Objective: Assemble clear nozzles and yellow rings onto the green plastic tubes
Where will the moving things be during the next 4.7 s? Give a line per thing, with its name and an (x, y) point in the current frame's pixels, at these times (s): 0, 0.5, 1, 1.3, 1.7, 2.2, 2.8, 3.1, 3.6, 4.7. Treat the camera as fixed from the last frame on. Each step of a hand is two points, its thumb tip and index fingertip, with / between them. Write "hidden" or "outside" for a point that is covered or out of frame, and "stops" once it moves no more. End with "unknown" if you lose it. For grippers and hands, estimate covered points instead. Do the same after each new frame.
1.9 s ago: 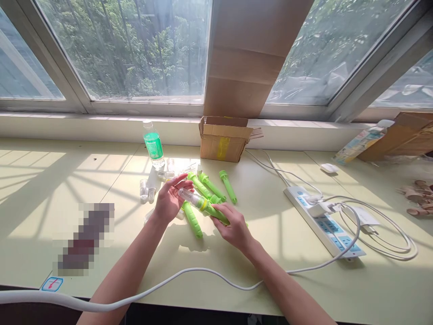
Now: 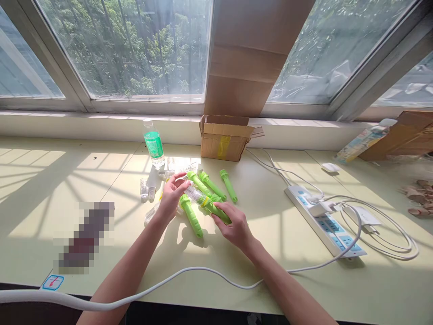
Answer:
left hand: (190, 183)/(187, 174) (190, 184)/(187, 184) (193, 186)/(189, 182) (193, 186)/(187, 178) (193, 187)/(188, 175) (193, 187)/(188, 176) (192, 187)/(188, 177) (192, 187)/(188, 177) (193, 188)/(189, 178) (193, 191)/(190, 183)

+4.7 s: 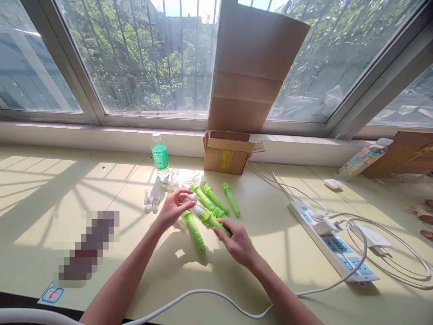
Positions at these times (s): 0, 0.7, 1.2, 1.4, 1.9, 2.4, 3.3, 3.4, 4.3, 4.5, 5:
green plastic tube with yellow ring: (219, 227) (215, 229) (213, 228) (211, 234) (212, 230) (211, 237) (210, 240) (212, 245) (208, 240) (209, 246) (212, 227)
clear plastic nozzle: (196, 209) (193, 213) (191, 214) (190, 217) (191, 216) (193, 219) (192, 222) (190, 222) (189, 220) (188, 219) (195, 218)
left hand: (196, 204)/(193, 195) (196, 199)/(192, 190) (195, 199)/(190, 191) (193, 201)/(190, 191) (194, 197)/(190, 194) (198, 203)/(198, 200) (197, 207)/(195, 197) (196, 208)/(195, 201) (197, 207)/(192, 201) (197, 210)/(192, 205) (200, 206)/(195, 198)
right hand: (215, 229)/(214, 226) (211, 230)/(213, 238) (212, 234)/(208, 223) (207, 236)/(206, 242) (211, 234)/(207, 226) (206, 236)/(216, 248) (203, 237)/(208, 250) (208, 231)/(204, 253) (203, 236)/(204, 249) (208, 233)/(202, 255) (212, 231)/(208, 223)

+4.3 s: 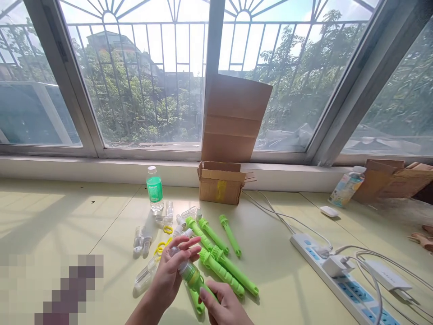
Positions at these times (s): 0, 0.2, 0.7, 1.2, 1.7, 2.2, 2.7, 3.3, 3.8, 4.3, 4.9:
green plastic tube with yellow ring: (206, 293) (207, 304) (210, 278) (204, 295) (213, 282) (201, 293) (217, 272) (250, 252) (249, 253) (248, 257) (248, 257)
clear plastic nozzle: (184, 266) (182, 266) (190, 264) (185, 268) (193, 267) (185, 269) (202, 238) (240, 223) stops
left hand: (193, 249)/(187, 240) (193, 253)/(187, 246) (196, 247)/(190, 237) (196, 256)/(190, 246) (196, 247)/(192, 235) (194, 251)/(191, 241) (178, 236)/(181, 238) (189, 249)/(190, 249) (192, 252)/(192, 253) (207, 277)/(200, 244) (206, 279)/(202, 251)
right hand: (200, 288)/(203, 308) (205, 284)/(200, 318) (211, 280)/(207, 268) (204, 283)/(213, 305) (211, 282)/(208, 271) (202, 287)/(209, 307) (221, 267)/(219, 254) (255, 250)/(252, 237) (256, 252)/(253, 239) (248, 246)/(251, 232) (243, 248)/(243, 233)

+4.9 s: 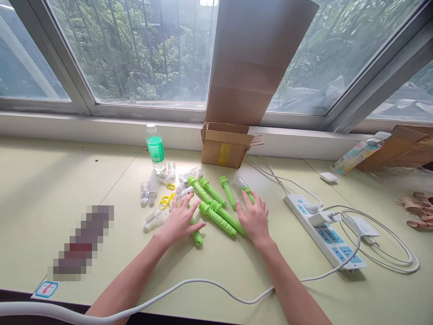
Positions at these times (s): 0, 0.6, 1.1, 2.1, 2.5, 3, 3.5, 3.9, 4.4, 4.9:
left hand: (205, 224)/(202, 204) (203, 221)/(201, 206) (201, 216)/(199, 205) (190, 204)/(189, 196) (178, 199)/(181, 193) (162, 200)/(165, 197) (167, 202)/(168, 198) (166, 202)/(168, 197) (165, 200)/(169, 192) (180, 199)/(184, 191)
right hand: (240, 203)/(241, 191) (227, 212)/(222, 208) (224, 214)/(220, 210) (224, 215)/(221, 211) stops

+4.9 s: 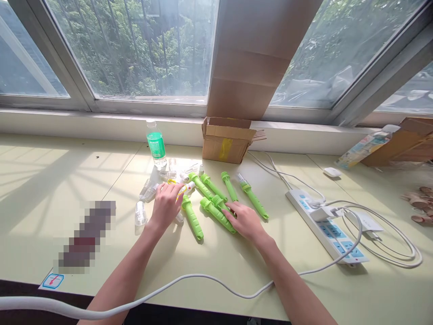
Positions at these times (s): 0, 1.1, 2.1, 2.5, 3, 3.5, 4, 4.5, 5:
left hand: (181, 194)/(185, 187) (206, 206)/(203, 200) (206, 209)/(203, 208) (206, 210)/(202, 207) (204, 212)/(203, 205) (205, 212)/(202, 205) (204, 211)/(204, 210) stops
right hand: (225, 210)/(224, 208) (218, 215)/(215, 205) (216, 217)/(215, 207) (217, 217)/(215, 207) (217, 220)/(212, 209) (218, 217)/(211, 209) (218, 218)/(210, 212) (216, 220)/(211, 212) (215, 220)/(210, 213)

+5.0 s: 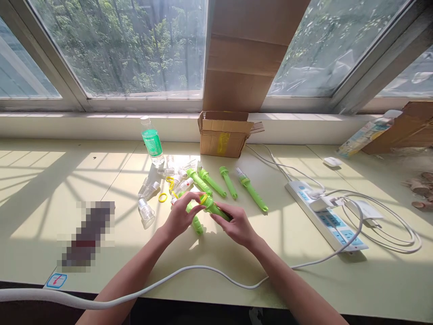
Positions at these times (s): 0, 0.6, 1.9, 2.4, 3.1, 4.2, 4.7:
right hand: (213, 215)/(208, 208) (210, 216)/(210, 221) (208, 217)/(211, 212) (210, 214)/(209, 215) (213, 211)/(212, 221) (211, 212)/(209, 211) (208, 216)/(210, 215)

